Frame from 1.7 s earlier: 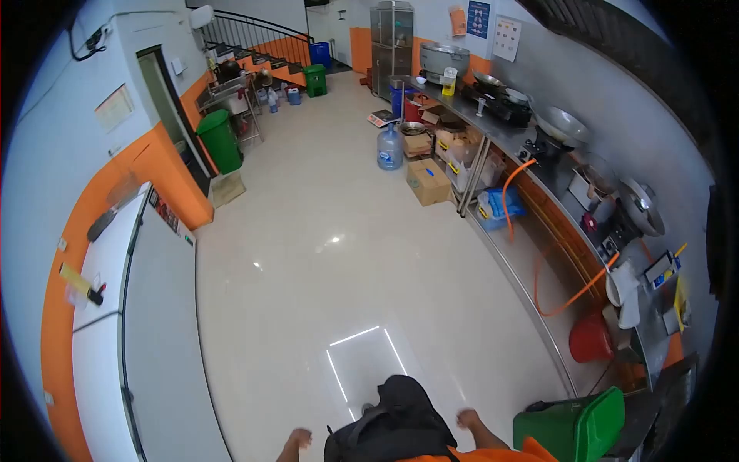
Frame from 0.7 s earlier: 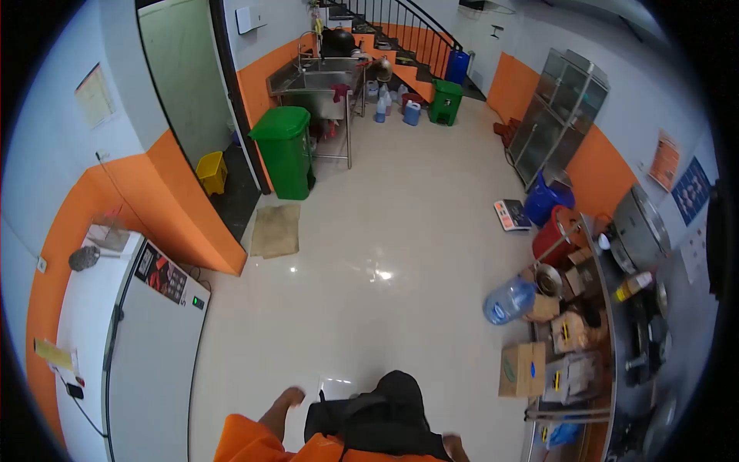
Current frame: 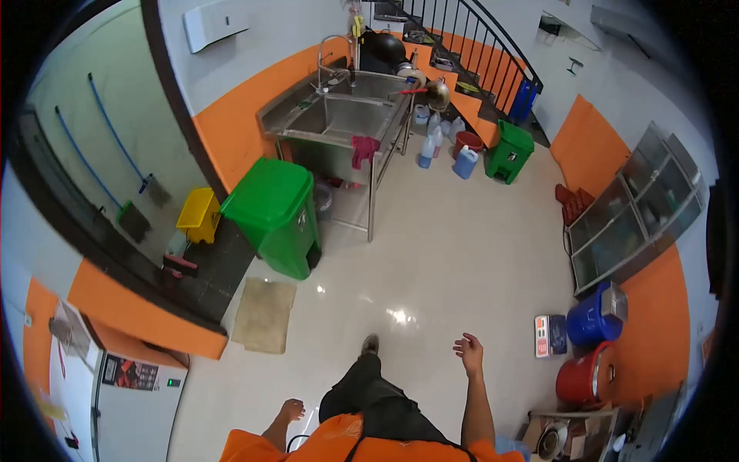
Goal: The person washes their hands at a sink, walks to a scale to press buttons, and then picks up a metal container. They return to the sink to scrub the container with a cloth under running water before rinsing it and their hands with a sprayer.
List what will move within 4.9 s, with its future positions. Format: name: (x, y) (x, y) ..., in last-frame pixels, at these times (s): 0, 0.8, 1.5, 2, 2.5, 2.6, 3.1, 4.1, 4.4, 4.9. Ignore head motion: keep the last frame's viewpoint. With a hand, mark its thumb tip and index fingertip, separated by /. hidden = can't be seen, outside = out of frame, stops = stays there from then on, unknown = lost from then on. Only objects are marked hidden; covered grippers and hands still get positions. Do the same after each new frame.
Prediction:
chrome faucet lever handle: hidden (341, 58) (316, 77) (317, 78) (315, 87) stops
left hand: (300, 400)/(303, 401) (346, 104)/(341, 102) (318, 88)/(316, 82) (326, 84)/(320, 81) (328, 83)/(323, 85) (326, 87)/(322, 90) (324, 89)/(322, 92) (365, 109)/(363, 114) (369, 107)/(367, 113) (367, 94)/(366, 98)
right hand: (459, 347)/(459, 341) (474, 150)/(473, 151) (400, 85)/(397, 87) (344, 85)/(341, 88) (325, 90)/(321, 94) (325, 86)/(320, 91) (327, 80)/(322, 83) (377, 112)/(377, 112) (377, 109)/(376, 111) (375, 98)/(374, 100)

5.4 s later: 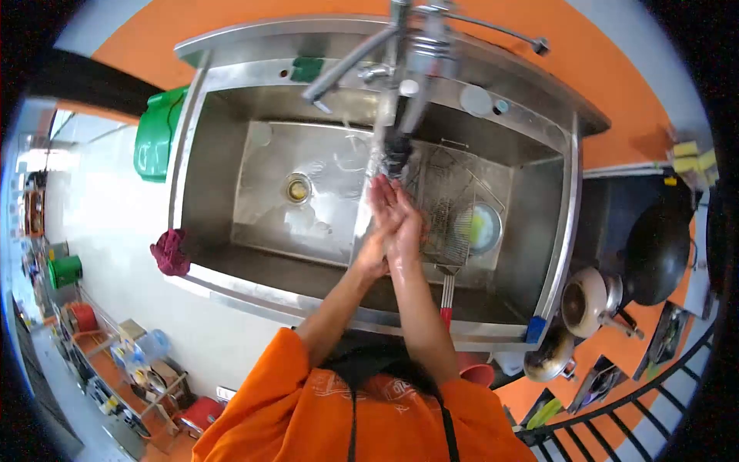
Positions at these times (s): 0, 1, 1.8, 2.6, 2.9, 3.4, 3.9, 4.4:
left hand: (383, 207)/(401, 197) (296, 146)/(306, 142) (314, 107)/(327, 98) (353, 79)/(367, 76) (327, 95)/(340, 85) (357, 103)/(370, 97) (346, 92)/(349, 77) (341, 97)/(341, 79)
right hand: (400, 197)/(387, 184) (298, 148)/(300, 156) (321, 111)/(315, 124) (330, 94)/(329, 113) (346, 63)/(350, 79) (343, 89)/(339, 88) (330, 75)/(332, 72) (356, 84)/(345, 74)

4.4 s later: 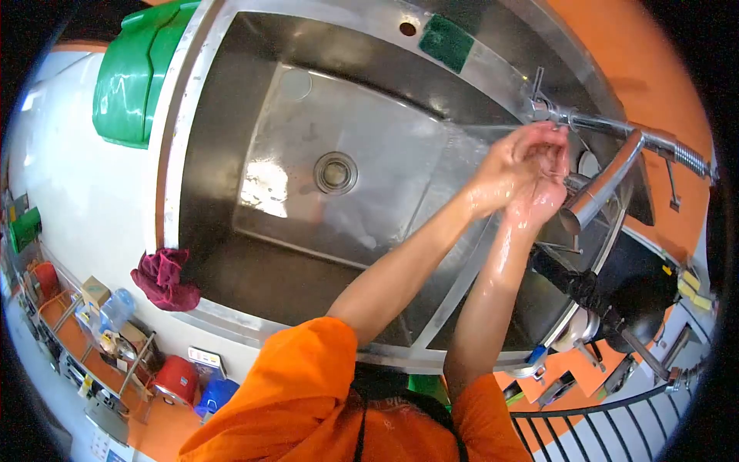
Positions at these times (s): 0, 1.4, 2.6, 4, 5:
black-taped chrome sprayer head: (561, 277) (561, 277) (468, 354) (498, 211) (447, 322)
left hand: (542, 160)/(549, 129) (582, 240)/(591, 177) (338, 288)/(344, 288) (272, 61)/(281, 61) (237, 182)/(244, 180)
right hand: (563, 153)/(561, 131) (511, 210)/(503, 197) (527, 338)/(506, 352) (578, 237)/(573, 229) (504, 317)/(507, 324)

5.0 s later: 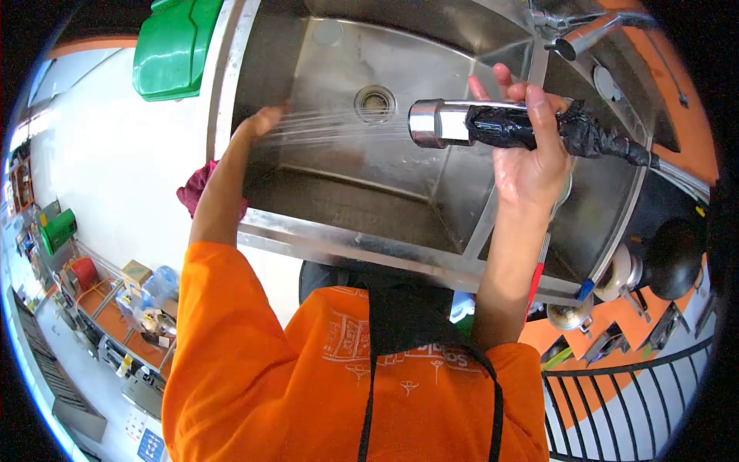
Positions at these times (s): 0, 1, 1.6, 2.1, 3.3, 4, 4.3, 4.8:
black-taped chrome sprayer head: (491, 125) (504, 175) (538, 207) (540, 201) (521, 64) (515, 74) (515, 71) (531, 81)
left hand: (283, 113)/(289, 114) (307, 168)/(309, 164) (361, 173)/(354, 179) (348, 157)/(353, 163) (328, 37)/(338, 40) (321, 48)/(332, 51) (315, 70)/(324, 72) (307, 103)/(312, 107)
right hand: (535, 95)/(541, 104) (538, 150)/(545, 159) (544, 183)/(559, 191) (547, 176)/(559, 184) (577, 59)/(576, 63) (572, 68)/(579, 81) (575, 66)/(579, 76) (583, 77)/(584, 91)

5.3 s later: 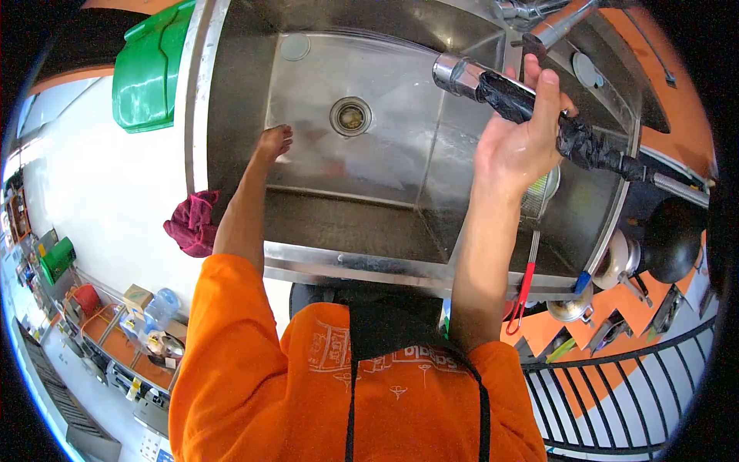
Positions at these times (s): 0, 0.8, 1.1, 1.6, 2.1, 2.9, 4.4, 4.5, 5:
black-taped chrome sprayer head: (499, 92) (487, 94) (480, 115) (570, 133) stops
left hand: (285, 126)/(291, 129) (290, 111)/(297, 113) (297, 85)/(309, 83) (417, 129)/(425, 129) (427, 134)/(439, 140) (344, 132)/(351, 130) (328, 289)/(307, 213) (341, 306)/(311, 221) (356, 277)/(362, 206)
right hand: (551, 81)/(554, 94) (545, 84)/(545, 92) (539, 99)/(541, 110) (469, 168)/(500, 145) (411, 131)/(441, 102) outside (351, 260)/(310, 237) (356, 268)/(316, 245) (379, 275)/(353, 241)

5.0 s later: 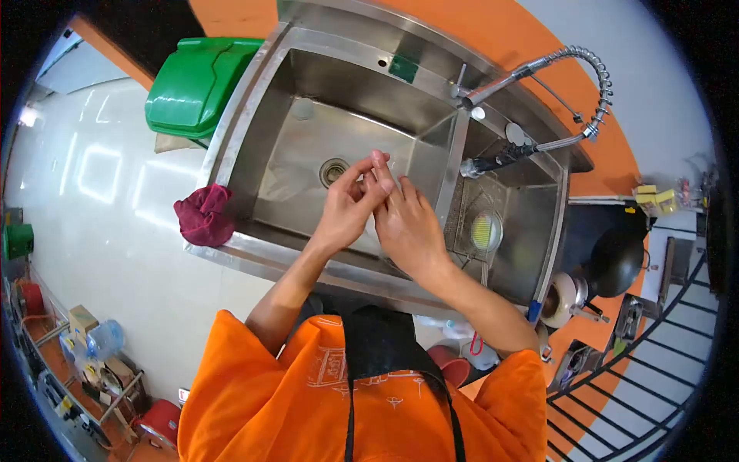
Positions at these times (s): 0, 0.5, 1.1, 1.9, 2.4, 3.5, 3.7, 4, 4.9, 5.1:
left hand: (382, 180)/(382, 159) (371, 169)/(375, 146) (416, 208)/(435, 208) (405, 155)/(419, 135) (447, 84)/(464, 77) (468, 111)/(459, 108) (478, 117)/(461, 119) (464, 116)/(459, 121) (455, 106)/(451, 113) (449, 95)/(449, 111)
right hand: (383, 211)/(374, 179) (423, 200)/(416, 180) (429, 223)/(435, 217) (425, 193)/(430, 188) (425, 142)/(423, 133) (437, 136)/(440, 129) (442, 132)/(443, 124) (440, 134)/(440, 121) (438, 125)/(449, 95) (439, 120)/(447, 91)

